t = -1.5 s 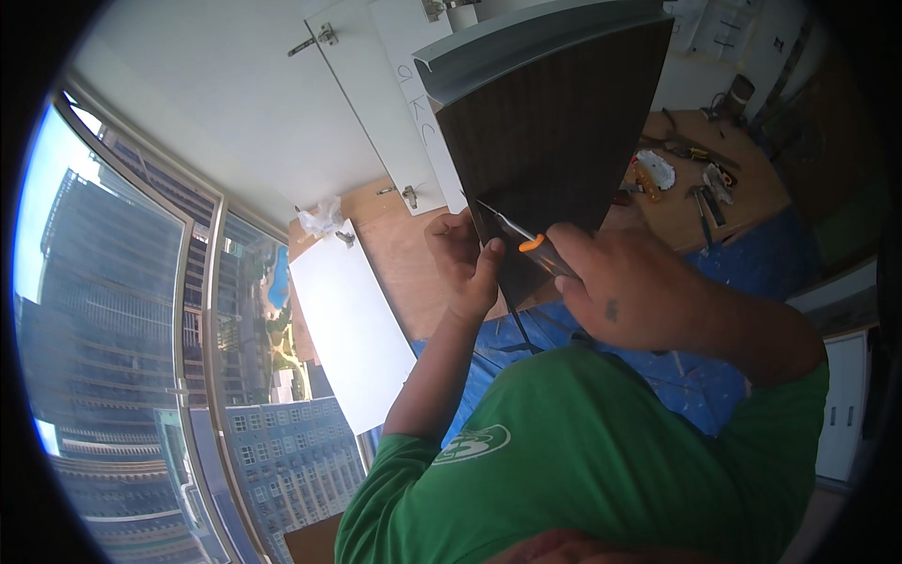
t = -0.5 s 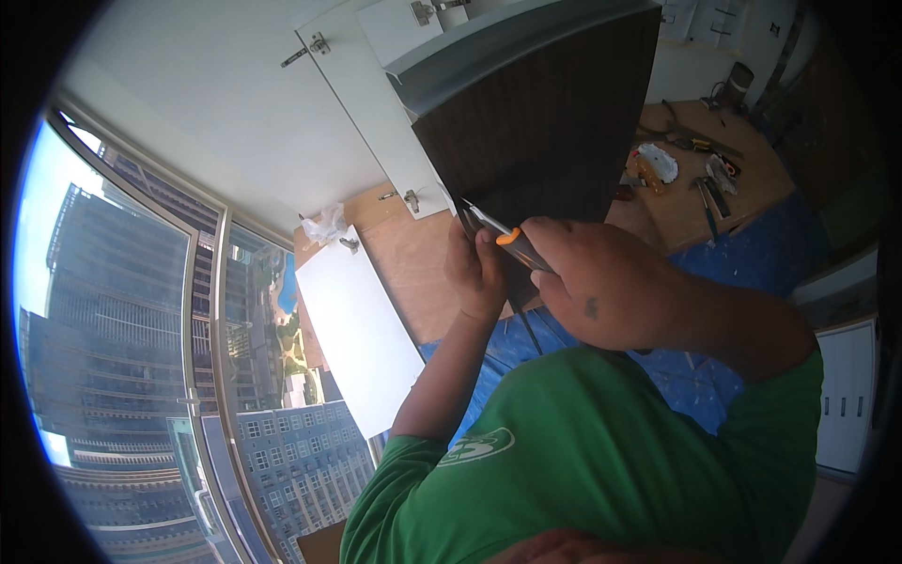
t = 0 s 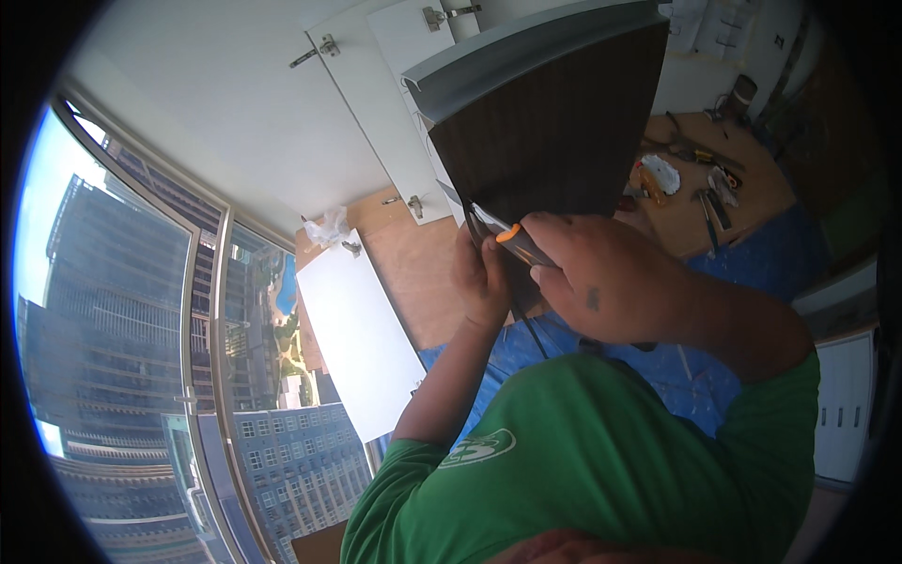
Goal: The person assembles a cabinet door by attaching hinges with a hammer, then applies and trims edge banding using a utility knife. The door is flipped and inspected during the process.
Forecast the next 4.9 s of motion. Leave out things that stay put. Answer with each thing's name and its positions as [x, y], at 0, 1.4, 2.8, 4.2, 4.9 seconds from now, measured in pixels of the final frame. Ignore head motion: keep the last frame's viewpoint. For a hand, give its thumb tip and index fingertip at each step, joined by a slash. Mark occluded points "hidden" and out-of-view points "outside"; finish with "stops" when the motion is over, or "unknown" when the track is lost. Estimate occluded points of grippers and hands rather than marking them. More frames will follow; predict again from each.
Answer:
black and orange utility knife: [524, 245] [516, 230] [523, 232] [546, 235] [552, 236]
dark edge banding strip: [527, 324] [485, 336] [476, 351] hidden hidden
left hand: [488, 239]/[481, 218] [498, 210]/[491, 200] [475, 210]/[482, 184] [488, 203]/[479, 188] [487, 198]/[477, 182]
right hand: [544, 274]/[545, 254] [529, 247]/[533, 235] [531, 249]/[520, 209] [500, 213]/[519, 210] [507, 209]/[535, 208]

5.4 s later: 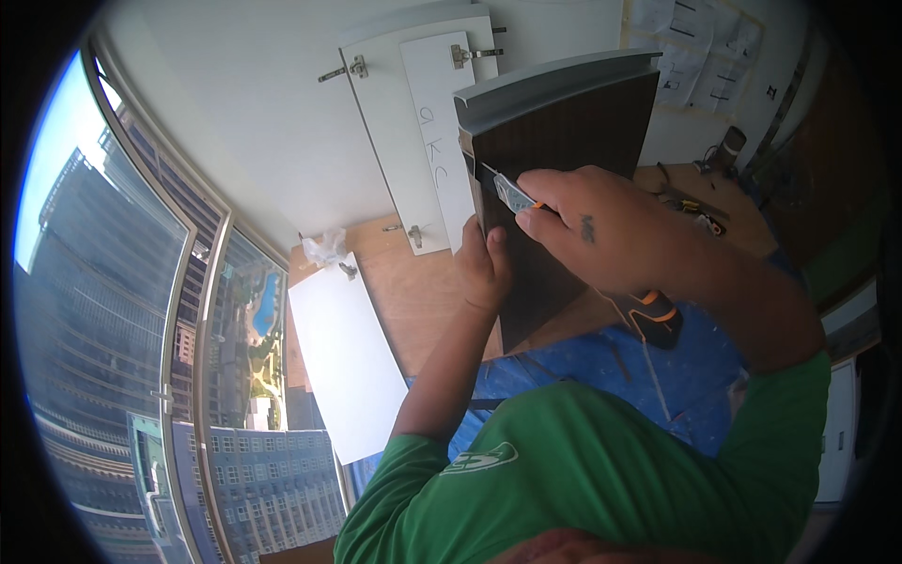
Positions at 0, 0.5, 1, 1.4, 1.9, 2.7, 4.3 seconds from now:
dark wood cabinet door: [557, 152] [558, 138] [563, 136] [561, 143] [549, 237] [545, 209] [536, 199]
black and orange utility knife: [575, 245] [569, 232] [567, 232] [580, 240] [579, 224] [568, 182] [584, 127]
dark edge banding strip: [482, 403] [482, 403] [482, 403] [482, 403] [482, 403] [482, 403] [418, 138]
left hand: [497, 227]/[486, 214] [497, 229]/[488, 215] [499, 232]/[490, 216] [499, 229]/[490, 214] [499, 229]/[492, 217] [507, 234]/[492, 217] [468, 172]/[447, 168]
right hand: [530, 217]/[555, 222] [516, 197]/[541, 207] [516, 196]/[541, 207] [534, 206]/[561, 216] [523, 187]/[551, 197] [547, 179]/[543, 164] [532, 59]/[537, 62]

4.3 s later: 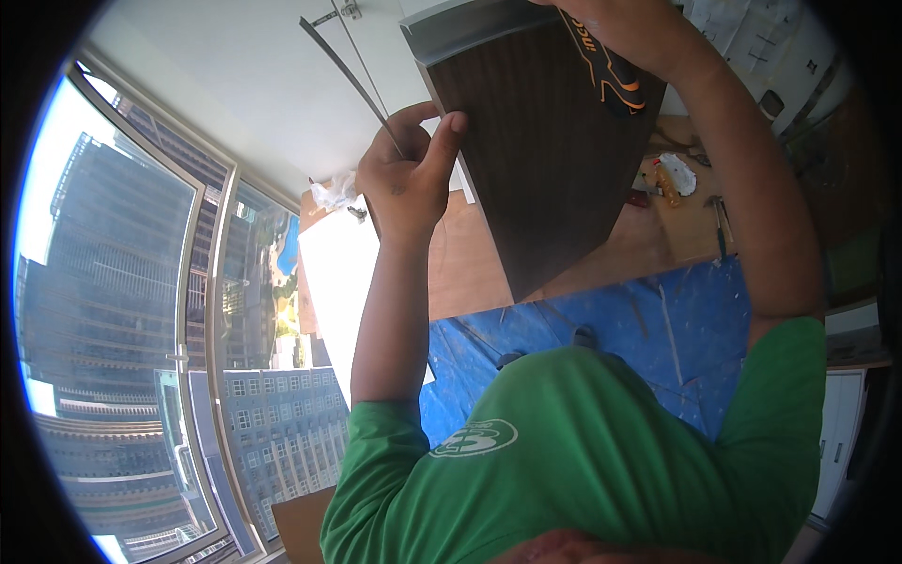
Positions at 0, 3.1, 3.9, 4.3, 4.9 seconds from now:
dark wood cabinet door: [538, 148] [549, 170] [552, 154] [560, 130] [551, 127]
black and orange utility knife: [599, 63] [652, 32] [661, 53] [733, 111] [692, 293]
left hand: [458, 115]/[436, 111] [518, 282]/[503, 265] [529, 198]/[458, 121] [511, 134]/[486, 100] [386, 203]/[396, 154]
right hand: outside outside [635, 13]/[618, 8] [751, 45]/[718, 18] [675, 293]/[677, 295]

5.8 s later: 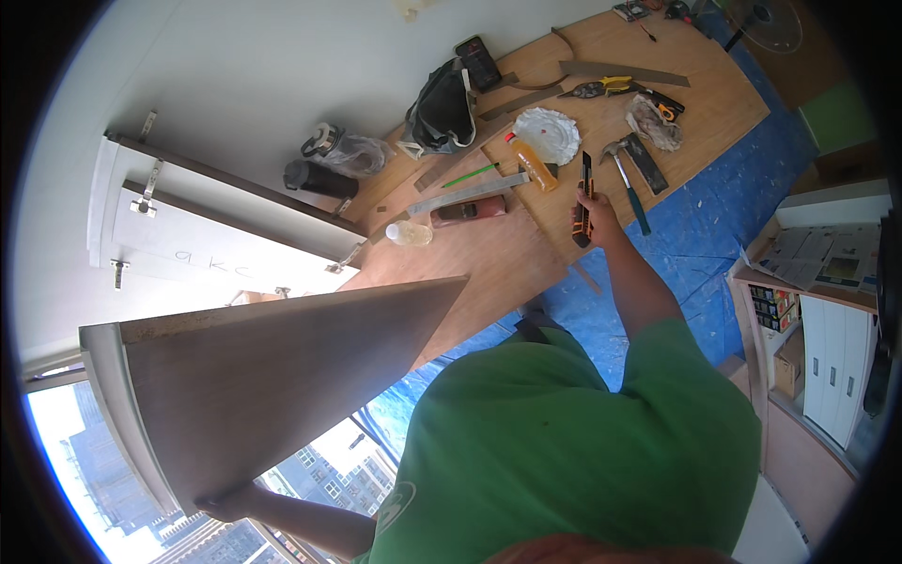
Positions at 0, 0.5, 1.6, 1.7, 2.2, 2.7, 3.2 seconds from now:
dark wood cabinet door: [275, 381] [272, 375] [265, 366] [261, 359] [266, 344] [244, 463] [392, 333]
black and orange utility knife: [584, 204] [588, 207] [583, 188] [584, 185] [572, 219] stops
left hand: [194, 497]/[183, 470] [189, 488]/[181, 464] [186, 482]/[178, 464] [186, 480]/[176, 462] [190, 491]/[183, 463] [190, 460]/[187, 465] [232, 501]/[214, 476]
right hand: [580, 191]/[582, 197] [583, 212]/[580, 203] [590, 187]/[598, 178] [578, 193]/[584, 184] [492, 317]/[497, 321] [451, 346]/[454, 358] [499, 353]/[477, 364]

